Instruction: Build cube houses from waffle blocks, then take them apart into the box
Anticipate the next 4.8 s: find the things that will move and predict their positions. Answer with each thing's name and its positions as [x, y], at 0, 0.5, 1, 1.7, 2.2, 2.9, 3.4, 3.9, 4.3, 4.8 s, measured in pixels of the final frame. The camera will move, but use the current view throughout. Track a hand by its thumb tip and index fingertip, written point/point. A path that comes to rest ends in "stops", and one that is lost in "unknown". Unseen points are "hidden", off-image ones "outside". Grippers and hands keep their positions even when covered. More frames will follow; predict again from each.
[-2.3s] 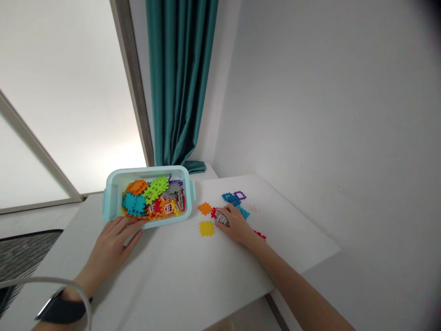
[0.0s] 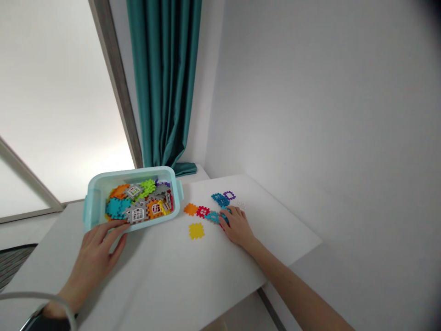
mint green plastic box: [133, 198] [133, 198] [133, 198] [133, 198] [133, 198] [132, 197] [123, 202] [119, 203] stops
yellow square waffle block: [196, 231] [196, 231] [196, 231] [196, 231] [196, 231] [196, 231] [196, 231] [194, 223] [197, 216] [195, 216]
red waffle block with white window: [203, 211] [203, 211] [203, 211] [203, 211] [203, 211] [203, 211] [203, 211] [196, 201] [205, 200] [202, 201]
dark blue waffle block: [218, 198] [218, 198] [218, 198] [218, 198] [218, 198] [218, 198] [218, 198] [218, 198] [218, 200] [212, 208]
dark blue waffle block: [223, 201] [223, 201] [223, 201] [223, 201] [223, 201] [223, 201] [223, 201] [223, 201] [223, 204] [218, 211]
light blue waffle block: [225, 217] [218, 219] [220, 226] [223, 219] [190, 195] [145, 195] hidden hidden hidden hidden
light blue triangular waffle block: [213, 217] [207, 220] [199, 219] [199, 219] [199, 219] [199, 219] [199, 219] [201, 215] [208, 214] [204, 213]
red triangular waffle block: [227, 231] [215, 229] [211, 227] [215, 235] stops
left hand: [124, 236]/[130, 228] [122, 236]/[129, 228] [123, 236]/[130, 228] [123, 236]/[129, 228] [122, 237]/[130, 228] [115, 233]/[125, 224] [118, 227]/[128, 216] [201, 232]/[198, 204] [205, 223]/[205, 204] [205, 221]/[204, 206]
right hand: [220, 219]/[219, 214] [214, 235]/[213, 216] [214, 231]/[213, 220] [222, 221]/[218, 211] [189, 189]/[187, 187] [204, 191]/[201, 186] [217, 202]/[211, 200] [233, 203]/[232, 196] [216, 206]/[216, 198] [215, 217]/[209, 203]

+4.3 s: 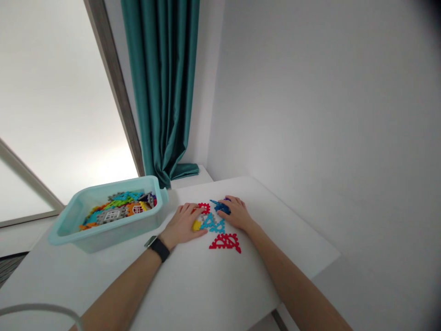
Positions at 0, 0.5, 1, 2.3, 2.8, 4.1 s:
dark blue waffle block: [220, 206] [212, 215] [214, 215] [214, 218] stops
dark blue waffle block: [225, 210] [219, 219] [219, 222] stops
light blue triangular waffle block: [209, 222] [204, 221] [205, 221] [202, 225] [204, 223] [194, 212]
left hand: [206, 232]/[205, 210] [206, 230]/[205, 212] [205, 230]/[202, 218] [206, 231]/[210, 222] [208, 233]/[207, 224] [204, 214]/[202, 211]
right hand: [218, 212]/[218, 203] [216, 225]/[211, 209] [215, 229]/[211, 212] [214, 226]/[210, 213] [213, 231]/[211, 213] [216, 229]/[211, 215]

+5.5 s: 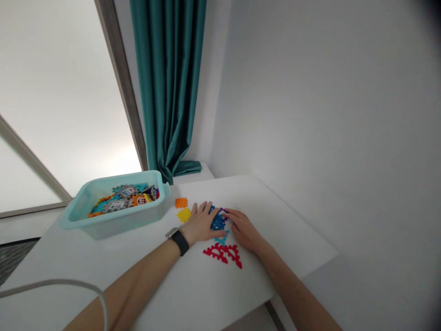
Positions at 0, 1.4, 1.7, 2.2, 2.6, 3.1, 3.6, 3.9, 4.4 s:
dark blue waffle block: [216, 217] [214, 224] [215, 226] [218, 228] [220, 231] [225, 229] [214, 219] [215, 211] [198, 218]
dark blue waffle block: [218, 223] [218, 228] [220, 229] [226, 233] [228, 235] [232, 232] [231, 222] [235, 205] [203, 218]
red triangular waffle block: [215, 251] [219, 247] [219, 245] [217, 239] [220, 242] stops
left hand: [225, 238]/[220, 210] [217, 258]/[219, 220] [217, 255]/[218, 220] [217, 245]/[217, 228] [220, 245]/[215, 233] [218, 233]/[219, 228] [218, 221]/[215, 223] [216, 206]/[217, 215] [205, 213]/[206, 215]
right hand: [234, 225]/[221, 214] [224, 232]/[222, 222] [220, 245]/[220, 220] [222, 240]/[218, 222] [228, 241]/[218, 225] [229, 233]/[219, 224] [225, 219]/[220, 217] [233, 199]/[224, 197] [205, 228]/[205, 202]

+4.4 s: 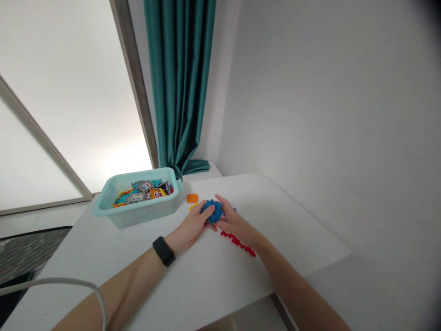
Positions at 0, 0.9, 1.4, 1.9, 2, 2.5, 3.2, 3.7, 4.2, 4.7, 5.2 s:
orange square waffle block: [192, 198] [195, 200] [197, 202] [198, 213] [198, 214] [198, 223] [190, 212] [197, 211] [203, 211] stops
yellow square waffle block: [192, 208] [192, 208] [202, 213] [203, 226] [202, 227] [202, 232] [209, 222] [201, 218] [198, 215] stops
purple square frame block: [230, 211] [230, 211] [230, 211] [230, 211] [230, 211] [230, 211] [230, 211] [230, 211] [229, 210] [202, 215] [196, 217]
dark blue waffle block: [210, 211] [142, 186] stops
dark blue waffle block: [215, 211] [147, 186] stops
red triangular waffle block: [228, 235] [228, 235] [224, 225] [224, 226] [224, 226] [222, 229] stops
left hand: [218, 206]/[217, 209] [201, 215]/[206, 201] [208, 217]/[204, 207] [210, 234]/[210, 214] [208, 235]/[210, 216] [202, 226]/[206, 218] [196, 210]/[196, 214] [205, 220]/[205, 216] [200, 215]/[200, 208] [196, 210]/[200, 210] [198, 214]/[199, 208]
right hand: [217, 221]/[216, 198] [231, 207]/[226, 207] [225, 228]/[221, 220] [226, 228]/[221, 221] [226, 228]/[220, 221] [225, 227]/[217, 222] [213, 222]/[211, 213] [231, 209]/[226, 203] [225, 209]/[223, 206] [200, 213]/[199, 209] [239, 220]/[234, 216]

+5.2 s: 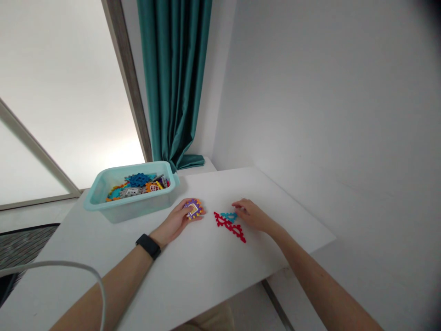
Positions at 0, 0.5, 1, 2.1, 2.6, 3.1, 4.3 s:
light blue triangular waffle block: [229, 216] [231, 208] [192, 204] [189, 212] [190, 214] [193, 211] hidden
red triangular waffle block: [221, 220] [221, 220] hidden [195, 211] [194, 209] [196, 209] [191, 208]
red triangular waffle block: [238, 232] [238, 232] [238, 232] [238, 232] [236, 233] [224, 224] [196, 210]
right hand: [235, 212]/[230, 208] [232, 212]/[230, 208] [206, 207]/[204, 204] [199, 213]/[195, 211] [234, 231]/[231, 219] [225, 229]/[222, 224] [207, 211]/[200, 207]

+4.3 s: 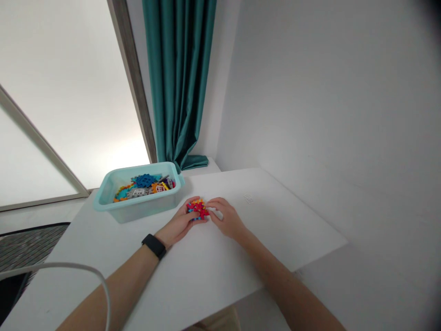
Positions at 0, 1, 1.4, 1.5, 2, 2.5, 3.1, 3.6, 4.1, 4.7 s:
mint green plastic box: [139, 190] [139, 190] [139, 190] [139, 190] [139, 190] [139, 190] [155, 194] [156, 199] [161, 195] [166, 194]
red triangular waffle block: [196, 209] [197, 209] [196, 211] [196, 210] [135, 180] [130, 188] [135, 203] hidden hidden hidden
red triangular waffle block: [202, 211] [203, 212] [202, 214] [201, 213] [143, 183] [131, 191] [139, 202] hidden hidden hidden
small white window piece: [219, 214] [219, 214] [215, 210] [215, 209] [174, 178] [169, 185] stops
left hand: [202, 215]/[200, 198] [202, 214]/[200, 198] [201, 216]/[198, 201] [201, 216]/[198, 199] [140, 185]/[138, 168] [136, 192]/[139, 178] [115, 204]/[119, 192] [116, 211]/[116, 194] [118, 193]/[123, 183] [126, 194]/[134, 185]
right hand: [212, 212]/[206, 208] [224, 217]/[219, 214] [222, 210]/[215, 211] [221, 207]/[214, 207] [175, 178]/[172, 176] [158, 186]/[155, 180] [165, 203]/[161, 184] [157, 200]/[146, 193] [193, 180]/[186, 171] [196, 181]/[192, 172]

